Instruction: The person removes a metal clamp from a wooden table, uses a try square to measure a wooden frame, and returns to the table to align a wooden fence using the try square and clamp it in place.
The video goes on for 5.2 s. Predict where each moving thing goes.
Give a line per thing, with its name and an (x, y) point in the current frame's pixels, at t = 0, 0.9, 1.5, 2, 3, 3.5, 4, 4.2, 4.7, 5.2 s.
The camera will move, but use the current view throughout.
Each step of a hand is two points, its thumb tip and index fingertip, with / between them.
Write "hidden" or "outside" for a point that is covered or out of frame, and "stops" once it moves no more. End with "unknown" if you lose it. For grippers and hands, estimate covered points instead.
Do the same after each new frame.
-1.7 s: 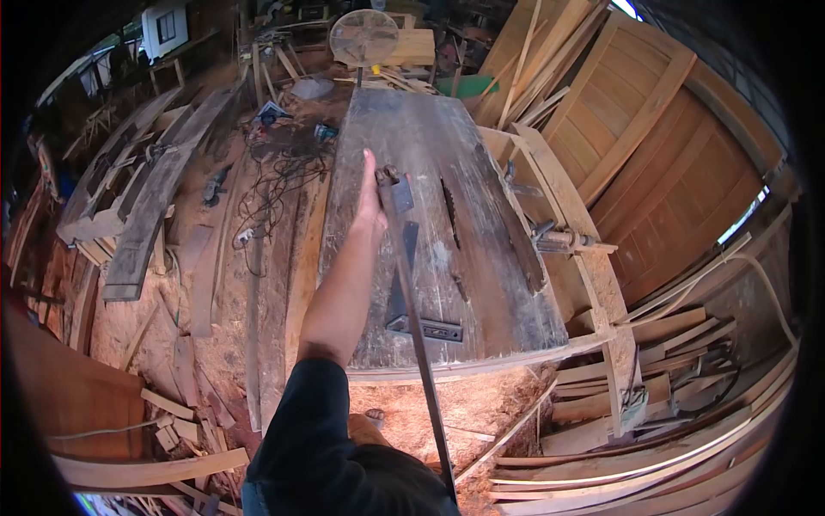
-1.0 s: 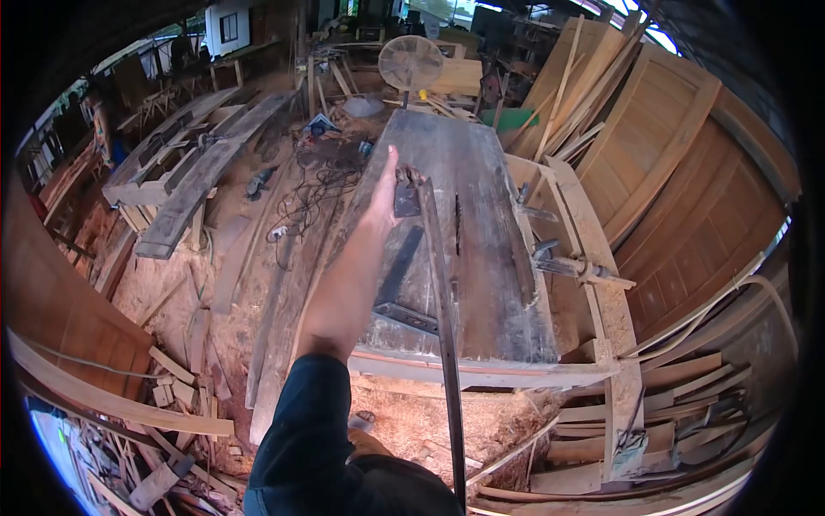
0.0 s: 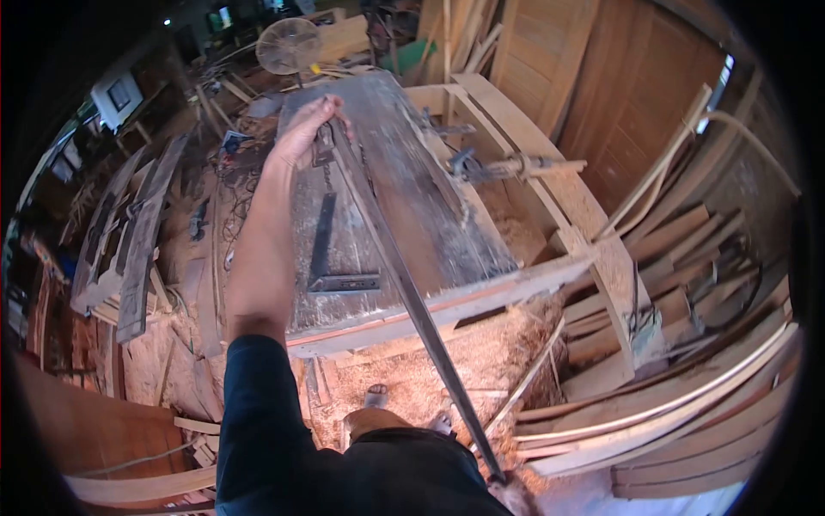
long metal bar clamp: (400, 277) (552, 252) (560, 137) (567, 145) (532, 199) (523, 188) (526, 190) (531, 190) (549, 191) (524, 184)
small metal clamp pin: (381, 237) (381, 237) (381, 237) (381, 237) (381, 237) (379, 226) (476, 284) (482, 285) hidden hidden
left hand: (329, 95)/(342, 104) (625, 161)/(595, 141) (570, 170)/(555, 135) (578, 206)/(556, 163) (532, 245)/(528, 224) (390, 229)/(376, 230) (471, 274)/(469, 276) (474, 280)/(472, 281) (501, 280)/(483, 272) (511, 278)/(506, 260)
right hand: (487, 482)/(485, 481) (524, 355)/(521, 327) (581, 37)/(553, 41) outside (554, 106)/(538, 127) (564, 107)/(548, 125) (567, 108)/(549, 126) (570, 111)/(550, 128) (566, 115)/(548, 131) (556, 186)/(549, 159)

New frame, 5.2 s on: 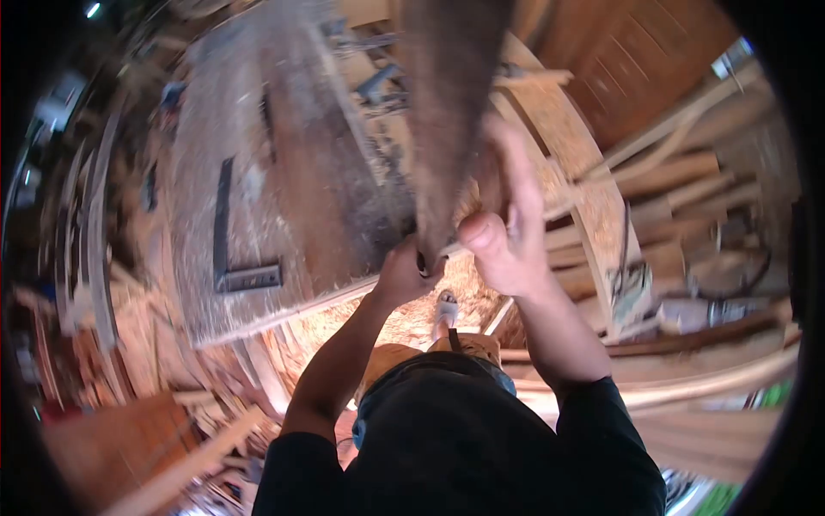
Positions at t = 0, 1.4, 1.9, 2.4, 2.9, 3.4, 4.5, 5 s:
long metal bar clamp: (445, 142) (422, 272) (423, 219) (418, 218) (413, 216) (416, 227) (407, 213) (403, 217)
left hand: (443, 264)/(437, 237) (447, 252)/(439, 248) (443, 259)/(438, 259) (438, 255)/(438, 255) (442, 271)/(442, 271) (449, 279)/(447, 276) (447, 263)/(445, 263) (450, 273)/(449, 272)
right hand: (463, 222)/(472, 118) (395, 266)/(395, 269) (400, 295)/(400, 296) (410, 312)/(412, 305) (458, 270)/(460, 273) (421, 267)/(414, 266) (442, 255)/(444, 253) (392, 285)/(390, 284)

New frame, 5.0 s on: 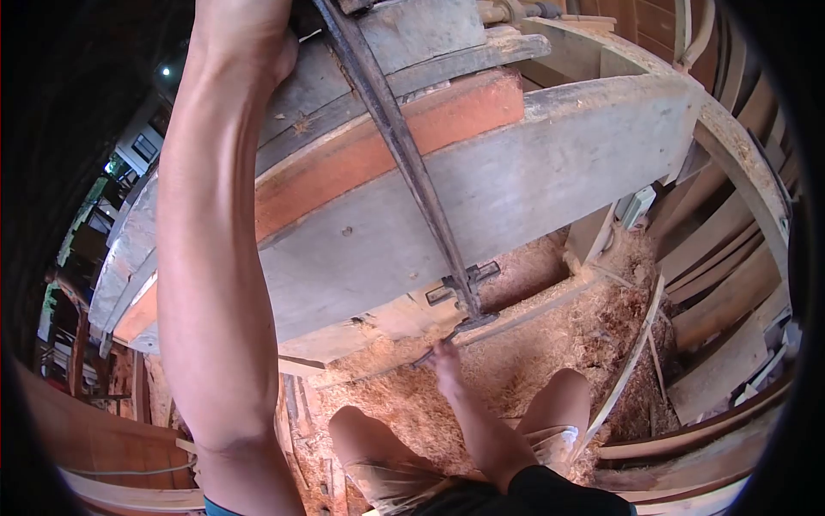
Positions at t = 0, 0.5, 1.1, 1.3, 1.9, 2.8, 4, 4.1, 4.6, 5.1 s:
long metal bar clamp: (389, 116) (411, 128) (399, 102) (405, 98) (418, 63) (396, 84) (403, 86) (403, 84) (383, 101) (382, 80)
right hand: (437, 340)/(435, 339) (522, 358)/(520, 349) (546, 274)/(548, 274) (525, 256)/(524, 259) (464, 326)/(441, 334) (557, 310)/(554, 325) (458, 332)/(430, 344) (458, 336)/(435, 353) (509, 371)/(508, 371) (575, 320)/(563, 320)

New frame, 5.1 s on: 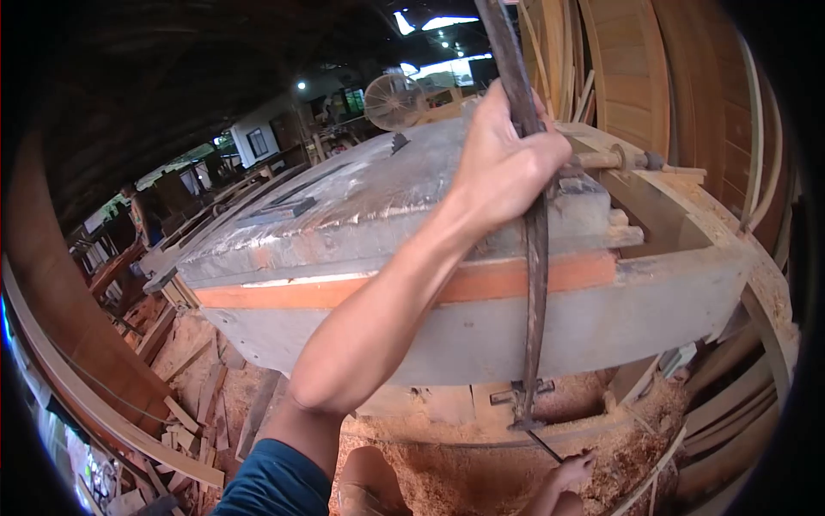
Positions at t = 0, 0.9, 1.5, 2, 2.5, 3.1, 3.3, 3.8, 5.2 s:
long metal bar clamp: (536, 232) outside outside outside outside outside outside outside hidden
metal try square: (284, 206) (284, 206) (280, 216) (297, 202) (270, 198) (163, 226) (171, 256) (144, 347) (292, 209)
left hand: (556, 146)/(540, 117) (150, 464)/(169, 475) unknown
right hand: (595, 448)/(585, 447) outside (228, 234)/(240, 210) (240, 227)/(268, 197) (226, 209)/(242, 207) (137, 197)/(143, 194) (117, 152)/(114, 154) (129, 128)/(127, 132) (344, 155)/(349, 142)

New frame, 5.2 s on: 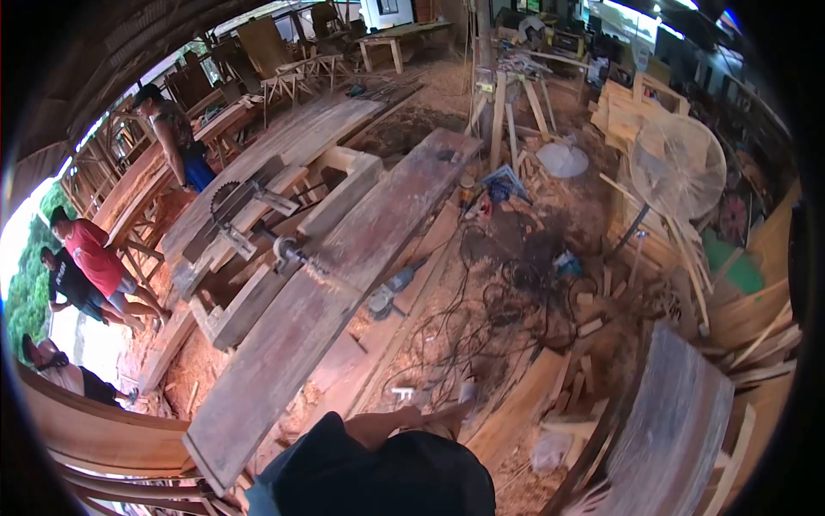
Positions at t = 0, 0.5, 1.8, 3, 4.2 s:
metal try square: (445, 413) (518, 313) (555, 171) (584, 119) (575, 97)
left hand: (438, 417)/(417, 420) (515, 313)/(494, 316) (551, 166)/(539, 177) (584, 116)/(575, 122) (578, 98)/(577, 101)
right hand: (586, 473)/(608, 475) (582, 312)/(593, 308) (591, 209)/(594, 217) (615, 133)/(614, 135) (584, 65)/(579, 59)

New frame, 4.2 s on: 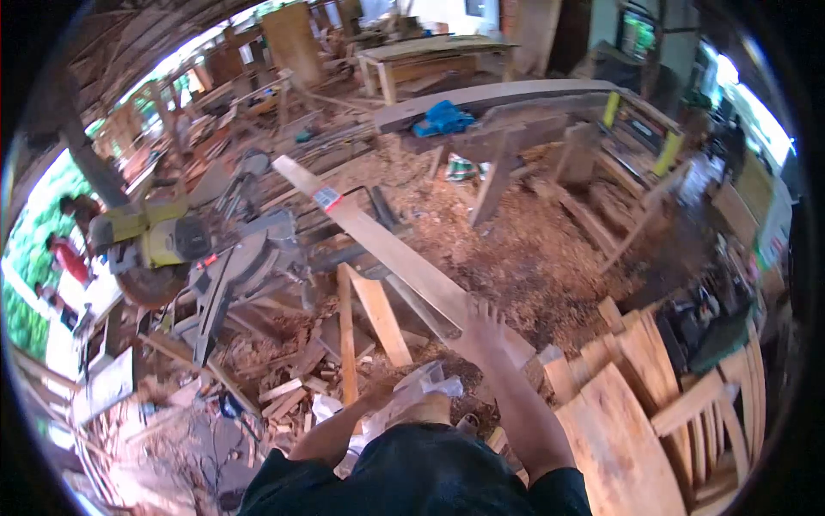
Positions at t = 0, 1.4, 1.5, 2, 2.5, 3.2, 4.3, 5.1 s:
metal try square: (410, 378) (440, 193) (440, 179) (401, 156) (340, 133) (289, 105) (303, 82) (315, 68)
long thin wooden strip with label: (393, 252) (535, 118) (536, 117) (531, 112) (511, 94) stops
left hand: (396, 393)/(399, 392) (450, 201)/(451, 214) (450, 187)/(451, 199) (414, 159)/(419, 166) (355, 135)/(361, 139) (295, 103)/(299, 108) (301, 81)/(302, 86) (313, 67)/(311, 72)
right hand: (448, 340)/(473, 292) (549, 140)/(554, 136) (547, 137)/(553, 133) (542, 115)/(550, 106) (404, 101)/(402, 97) (353, 119)/(356, 120) (361, 136)/(364, 136) (352, 73)/(354, 74)

